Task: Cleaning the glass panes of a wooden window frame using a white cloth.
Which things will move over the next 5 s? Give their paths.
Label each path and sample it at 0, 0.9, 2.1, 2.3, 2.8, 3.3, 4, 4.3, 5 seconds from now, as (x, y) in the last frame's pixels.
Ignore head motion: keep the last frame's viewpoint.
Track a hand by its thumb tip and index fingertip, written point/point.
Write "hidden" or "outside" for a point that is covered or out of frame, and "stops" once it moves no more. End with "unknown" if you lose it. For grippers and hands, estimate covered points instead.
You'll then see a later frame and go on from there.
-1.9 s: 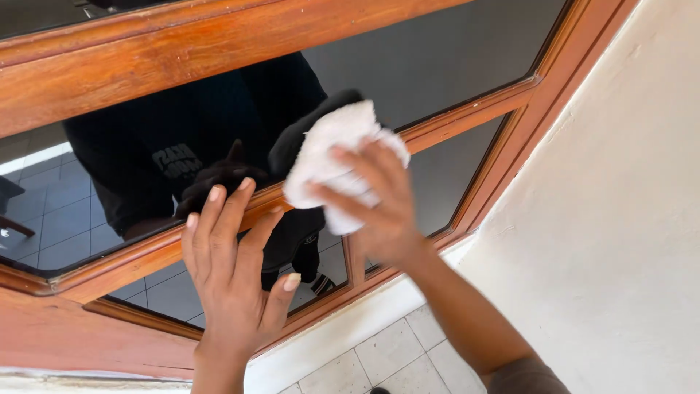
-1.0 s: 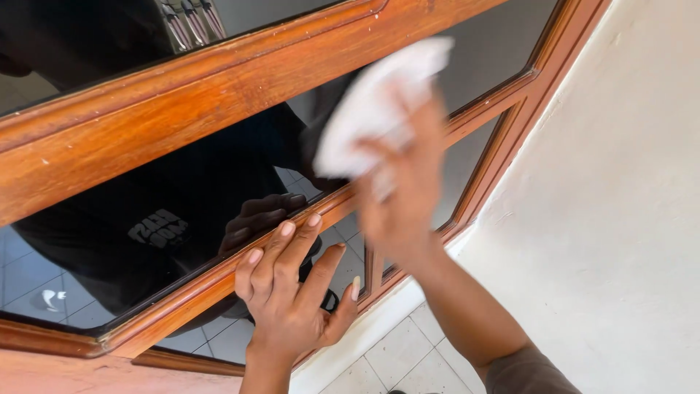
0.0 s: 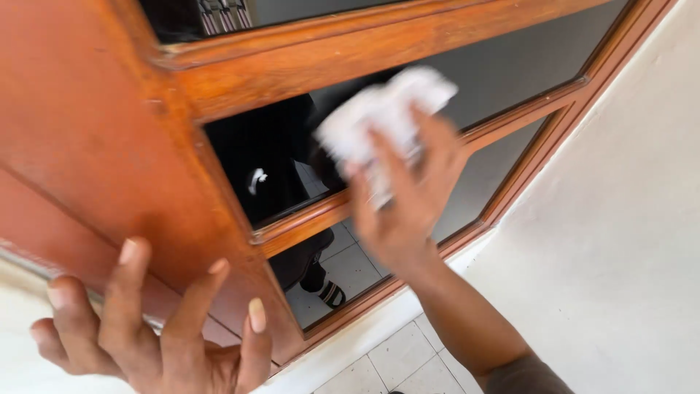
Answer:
white cloth: (383, 126) (261, 135) (250, 140) (285, 182) (305, 174) (245, 164) (371, 93) (270, 131) (260, 129)
left hand: (251, 298)/(222, 267) (216, 289)/(209, 247) (200, 290)/(198, 254) (203, 289)/(200, 256) (202, 294)/(195, 253) (210, 288)/(206, 257) (241, 274)/(228, 255) (242, 277)/(226, 258) (242, 270)/(227, 256)
right hand: (367, 152)/(382, 125) (240, 159)/(234, 148) (230, 158)/(236, 151) (264, 212)/(269, 197) (285, 208)/(281, 194) (219, 188)/(226, 159) (356, 102)/(377, 76) (258, 150)/(263, 122) (236, 160)/(226, 146)

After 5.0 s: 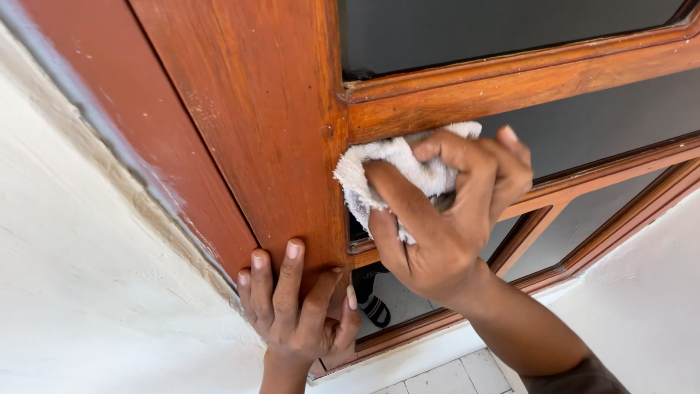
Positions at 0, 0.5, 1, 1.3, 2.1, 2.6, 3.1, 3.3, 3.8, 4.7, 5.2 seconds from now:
white cloth: (402, 175) (391, 203) (501, 160) (373, 189) (372, 176) (375, 206) (409, 210) (497, 178) (510, 171) (422, 158) (484, 253)
left hand: (349, 291)/(335, 275) (342, 293)/(331, 274) (324, 292)/(316, 277) (312, 294)/(307, 274) (302, 289)/(301, 263) (308, 283)/(304, 263) (315, 278)/(311, 268) (322, 279)/(315, 267) (333, 276)/(321, 272) (332, 271)/(325, 270) (343, 283)/(327, 273)
right hand: (374, 199)/(372, 187) (369, 216)/(365, 206) (470, 157)/(483, 148) (366, 203)/(384, 178) (366, 210)/(351, 199) (378, 231)/(362, 223) (408, 233)/(387, 231) (473, 218)/(457, 205) (476, 205)/(468, 178) (389, 198)/(386, 188) (499, 269)/(505, 244)

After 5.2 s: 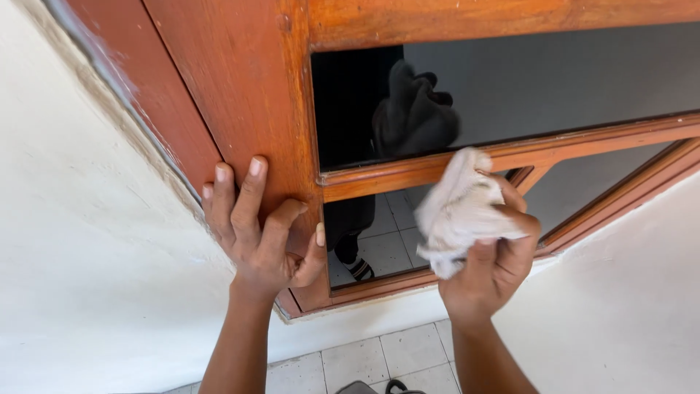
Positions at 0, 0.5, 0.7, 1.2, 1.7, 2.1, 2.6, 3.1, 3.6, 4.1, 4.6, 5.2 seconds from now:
white cloth: (464, 212) (427, 292) (426, 294) (409, 297) (404, 331) (420, 318) (420, 307) (425, 282) (463, 294) (459, 288) (473, 281) (571, 92)
left hand: (317, 221)/(302, 210) (381, 276)/(382, 252) (385, 276)/(393, 270) (403, 284)/(398, 276) (409, 284)/(414, 284) (395, 292)/(384, 299) (381, 297)/(375, 292) (404, 269)/(398, 265) (414, 270)/(401, 268) (452, 282)/(438, 295) (474, 315)/(474, 296) (295, 194)/(268, 158)
right hand: (476, 231)/(486, 206) (491, 265)/(432, 238) (494, 284)/(440, 246) (413, 307)/(415, 275) (425, 315)/(421, 283) (446, 321)/(456, 297) (466, 308)/(462, 292) (456, 307)/(473, 315) (513, 299)/(519, 298) (455, 314)/(464, 301) (494, 300)/(474, 267) (527, 120)/(575, 83)

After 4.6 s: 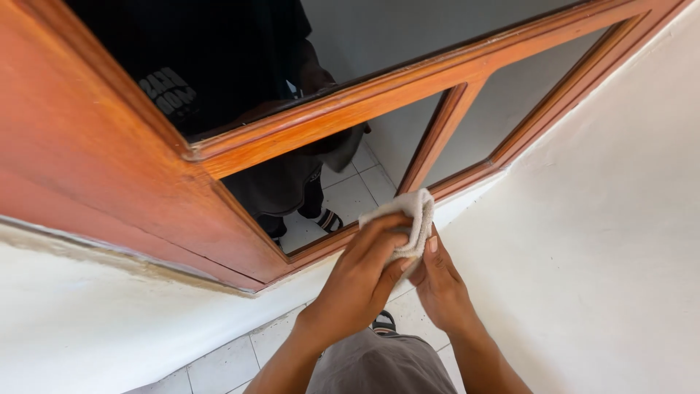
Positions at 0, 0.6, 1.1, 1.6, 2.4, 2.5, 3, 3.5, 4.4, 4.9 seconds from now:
white cloth: (407, 224) outside outside (119, 96) (153, 132) (231, 107) (338, 54) (299, 13) outside outside
left hand: (408, 261)/(406, 241) (150, 177)/(95, 136) (136, 209)/(82, 128) (87, 231)/(66, 133) (30, 247)/(32, 150) (35, 246)/(37, 153) (67, 232)/(54, 152) (68, 255)/(55, 155) (135, 249)/(60, 160) (165, 217)/(105, 191)
right hand: (431, 237)/(410, 208) (421, 26)/outside (357, 32)/outside (116, 105)/(88, 70) (144, 179)/(163, 139) (211, 146)/(235, 113) (286, 121)/(338, 55) (225, 121)/(317, 11) (294, 105)/outside (411, 68)/outside

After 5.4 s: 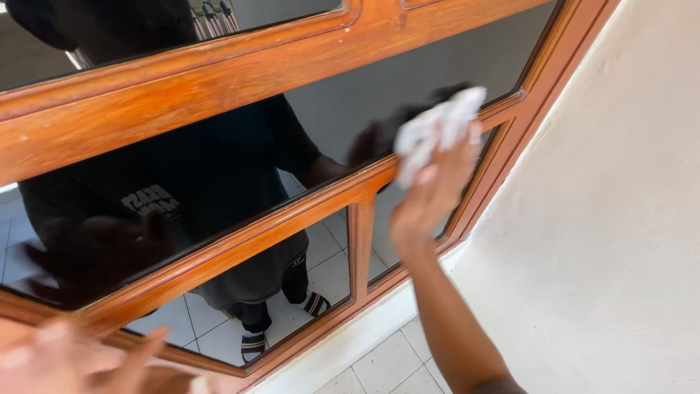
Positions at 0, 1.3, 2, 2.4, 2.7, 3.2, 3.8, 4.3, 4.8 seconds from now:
white cloth: (440, 131) (427, 124) (479, 82) (352, 151) (462, 98) (498, 253) (590, 201) (616, 62) outside
right hand: (433, 176)/(428, 129) (418, 176)/(443, 102) (431, 118)/(473, 65) (339, 193)/(341, 137) (430, 128)/(461, 92) (530, 242)/(500, 215) (607, 230)/(594, 190) (599, 93)/(634, 55) (590, 44)/outside

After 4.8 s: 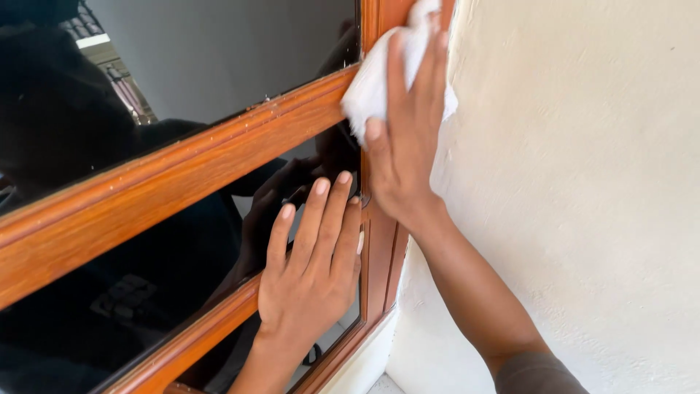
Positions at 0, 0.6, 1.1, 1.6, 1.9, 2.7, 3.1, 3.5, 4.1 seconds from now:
white cloth: (396, 77) (382, 71) (373, 59) (412, 23) (361, 49) (369, 93) (402, 43) (398, 31) outside
left hand: (359, 231)/(352, 202) (347, 233)/(347, 202) (352, 234)/(345, 209) (356, 235)/(347, 210) (354, 236)/(345, 211) (374, 247)/(364, 225) (390, 160)/(355, 110) (393, 154)/(355, 107) (396, 164)/(365, 116)
right hand: (373, 137)/(392, 70) (383, 103)/(389, 41) (357, 102)/(350, 27) (389, 71)/(394, 4) (357, 82)/(346, 13) (377, 97)/(355, 62) (404, 56)/(407, 5) (399, 54)/outside (432, 7)/outside

